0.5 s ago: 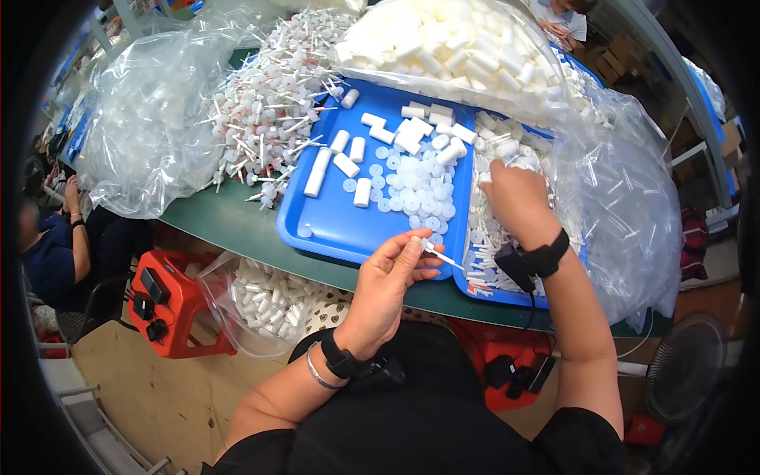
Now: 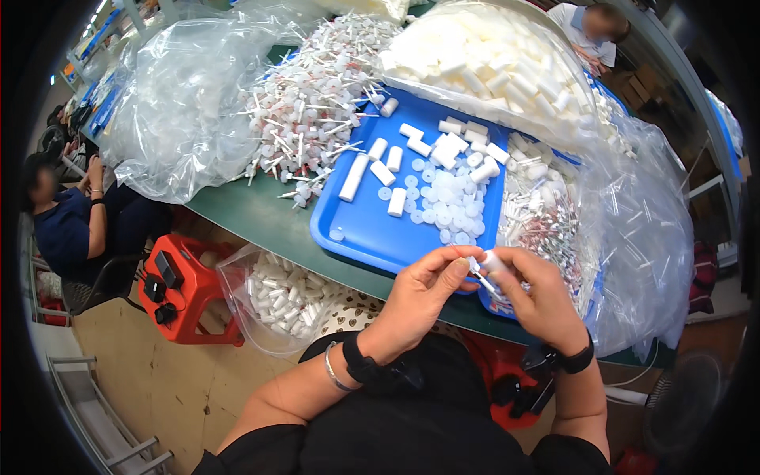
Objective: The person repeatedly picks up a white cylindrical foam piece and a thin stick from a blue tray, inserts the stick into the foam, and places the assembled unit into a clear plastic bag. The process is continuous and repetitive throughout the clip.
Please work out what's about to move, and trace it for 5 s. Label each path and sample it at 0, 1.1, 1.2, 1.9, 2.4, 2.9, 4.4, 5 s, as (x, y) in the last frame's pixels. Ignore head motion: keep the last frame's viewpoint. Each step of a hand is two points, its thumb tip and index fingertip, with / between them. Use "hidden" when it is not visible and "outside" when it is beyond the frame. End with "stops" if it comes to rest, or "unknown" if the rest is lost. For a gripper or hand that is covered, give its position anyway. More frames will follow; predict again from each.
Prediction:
thin white stick with translucent head: (482, 278) (471, 302) (473, 300) (475, 293) hidden hidden hidden hidden
white cylindrical piece: (494, 264) (472, 302) (474, 302) (480, 296) (469, 306) (469, 298) (434, 291) hidden
left hand: (463, 260)/(478, 251) (473, 300)/(477, 279) (473, 292)/(473, 289) (477, 279)/(483, 288) (477, 316)/(492, 281) (456, 278)/(481, 267) (420, 256)/(456, 253) (252, 266)/(257, 252)
right hand: (495, 277)/(495, 256) (560, 270)/(560, 262) (592, 251)/(597, 249) (512, 316)/(517, 294) (476, 317)/(476, 296) (465, 304)/(472, 286) (451, 276)/(425, 290) (525, 290)/(528, 290)

